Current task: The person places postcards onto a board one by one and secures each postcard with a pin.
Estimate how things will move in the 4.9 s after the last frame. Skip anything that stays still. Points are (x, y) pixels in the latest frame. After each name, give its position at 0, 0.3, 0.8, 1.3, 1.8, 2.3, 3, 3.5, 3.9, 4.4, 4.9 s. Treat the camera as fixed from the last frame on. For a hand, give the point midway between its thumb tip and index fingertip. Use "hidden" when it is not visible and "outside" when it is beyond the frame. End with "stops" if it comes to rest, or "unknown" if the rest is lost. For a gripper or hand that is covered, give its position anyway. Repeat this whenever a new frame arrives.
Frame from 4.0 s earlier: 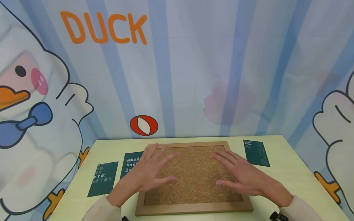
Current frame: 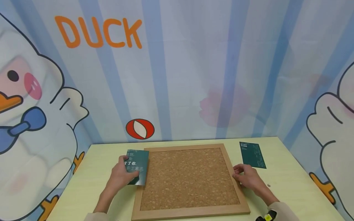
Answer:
dark green postcard with faded and white lettering: (137, 168) (148, 167) (155, 170) stops
left hand: (136, 160) (145, 160) (152, 161) (154, 161) (156, 164) stops

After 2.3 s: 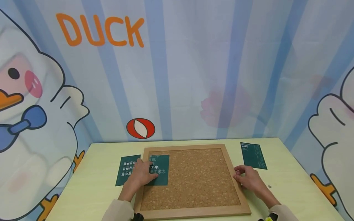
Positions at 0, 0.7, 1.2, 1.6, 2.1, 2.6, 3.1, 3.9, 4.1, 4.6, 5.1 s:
right hand: (230, 168) (230, 168) (229, 168) (230, 168) (229, 168) (230, 168) (243, 166) (244, 170) (245, 171) (242, 167) (229, 163)

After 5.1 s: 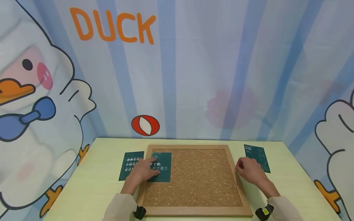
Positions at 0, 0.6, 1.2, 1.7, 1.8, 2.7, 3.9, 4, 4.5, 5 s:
right hand: (232, 164) (209, 158) (187, 156) (176, 154) (174, 154) (170, 152) (172, 149) stops

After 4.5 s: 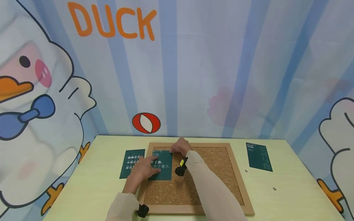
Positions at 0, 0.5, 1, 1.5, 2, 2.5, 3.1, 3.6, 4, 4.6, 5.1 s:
right hand: (174, 147) (173, 146) (174, 147) (174, 147) (174, 147) (175, 148) (202, 148) (226, 156) (230, 161) (231, 164) (231, 165)

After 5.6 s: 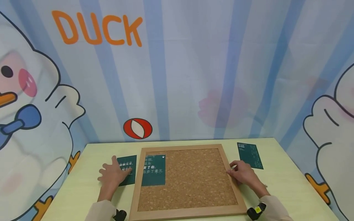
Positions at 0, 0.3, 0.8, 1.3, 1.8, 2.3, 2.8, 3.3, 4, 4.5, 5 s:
dark green postcard with three lines of white text: (126, 170) (124, 174) (123, 176) (123, 174) (125, 166) (140, 160) (158, 163) (177, 167) (186, 169) stops
left hand: (126, 160) (124, 161) (123, 160) (126, 164) (128, 156) (142, 150) (159, 153) (178, 157) (183, 158) (183, 159) (183, 162)

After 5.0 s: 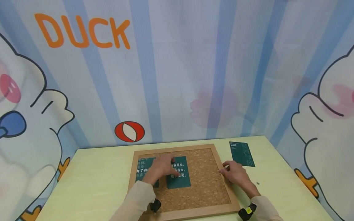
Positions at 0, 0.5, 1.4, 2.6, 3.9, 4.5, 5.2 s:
small silver thumbtack: (258, 183) (258, 183) (258, 183) hidden (259, 185) (233, 166) (188, 159)
left hand: (177, 163) (174, 162) (173, 156) (168, 152) stops
right hand: (218, 164) (218, 164) (218, 164) (245, 171) (253, 179) (229, 163) (188, 156)

